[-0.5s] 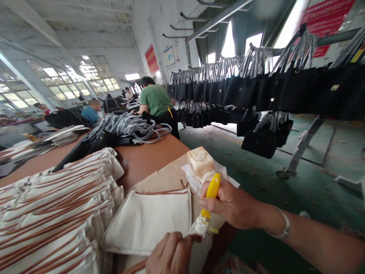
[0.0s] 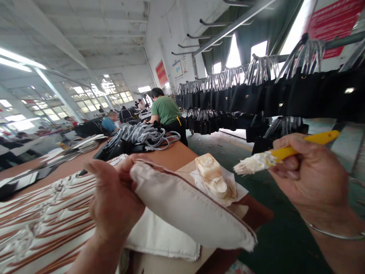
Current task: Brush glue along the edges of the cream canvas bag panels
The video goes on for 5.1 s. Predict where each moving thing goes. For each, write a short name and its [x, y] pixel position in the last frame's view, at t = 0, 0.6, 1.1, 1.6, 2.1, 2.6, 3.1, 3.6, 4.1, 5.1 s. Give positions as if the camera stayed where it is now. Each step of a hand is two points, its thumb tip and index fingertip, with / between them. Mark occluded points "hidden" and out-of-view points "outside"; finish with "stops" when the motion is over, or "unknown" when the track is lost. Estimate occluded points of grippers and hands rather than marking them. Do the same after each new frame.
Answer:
yellow-handled glue brush: [283, 154] [239, 189] [207, 182] [206, 174] [214, 172] [220, 193] [224, 198] [245, 180] [250, 176] [236, 182]
cream canvas bag panel with brown trim: [191, 209] [192, 238] [200, 235] [206, 232] [209, 232] [214, 244] [211, 249] [175, 273] [102, 235] hidden
cream canvas bag panel with brown trim: [160, 237] [160, 237] [160, 237] [160, 237] [160, 237] [160, 237] [160, 237] [160, 237] [160, 237] [197, 196]
left hand: [91, 163]/[147, 174] [176, 208]/[174, 219] [194, 205]/[197, 207] [198, 207]/[202, 203] [200, 210]/[202, 210] [207, 224]/[210, 226] [206, 225]/[207, 226] [153, 268]/outside [145, 222]/[147, 215] [191, 194]/[191, 193]
right hand: [288, 140]/[287, 150] [241, 177]/[244, 185] [205, 174]/[210, 181] [201, 170]/[205, 176] [212, 165]/[214, 172] [214, 189]/[222, 196] [218, 197]/[227, 204] [241, 174]/[239, 179] [246, 170]/[246, 174] [236, 185]/[234, 187]

